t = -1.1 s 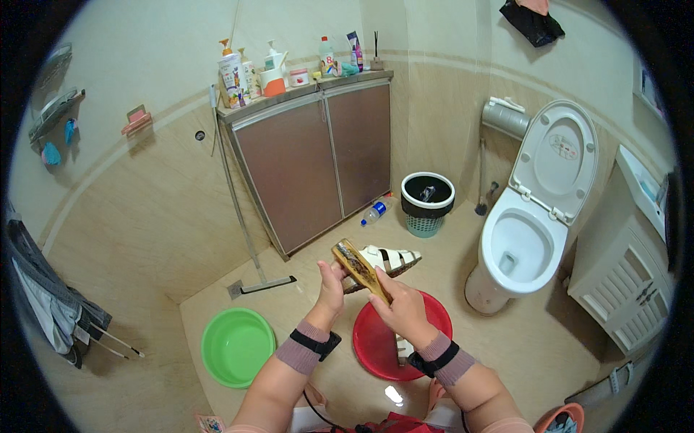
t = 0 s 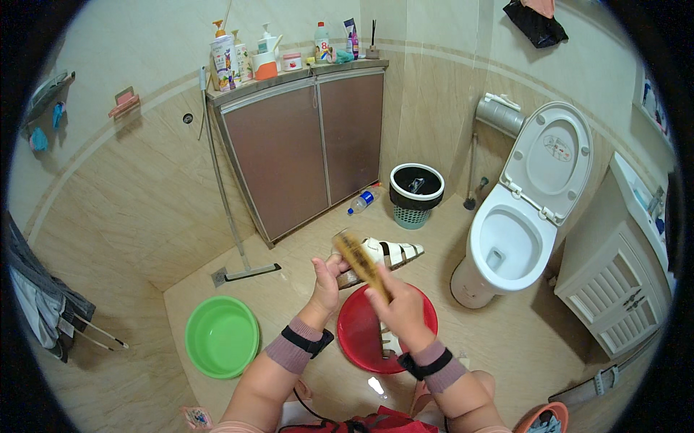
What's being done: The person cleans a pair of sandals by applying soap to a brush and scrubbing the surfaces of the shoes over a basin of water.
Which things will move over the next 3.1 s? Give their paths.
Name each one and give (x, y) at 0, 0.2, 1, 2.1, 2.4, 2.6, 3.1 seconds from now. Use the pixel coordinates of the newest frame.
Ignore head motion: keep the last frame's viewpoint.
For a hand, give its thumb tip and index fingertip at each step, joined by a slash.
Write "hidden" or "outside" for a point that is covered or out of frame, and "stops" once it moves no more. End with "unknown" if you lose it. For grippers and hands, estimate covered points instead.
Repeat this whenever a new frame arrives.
wooden scrub brush: (362, 266) (353, 272) (358, 270) (368, 266) (365, 264) (394, 249) (409, 243)
left hand: (310, 258)/(350, 244) (311, 256)/(355, 244) (314, 256)/(358, 248) (301, 252)/(338, 240) (299, 252)/(335, 238) (304, 252)/(335, 237) (338, 265)/(334, 239)
right hand: (372, 289)/(382, 261) (371, 294)/(380, 265) (374, 292)/(384, 264) (382, 289)/(393, 262) (381, 287)/(392, 260) (394, 277)/(407, 253) (402, 271)/(414, 249)

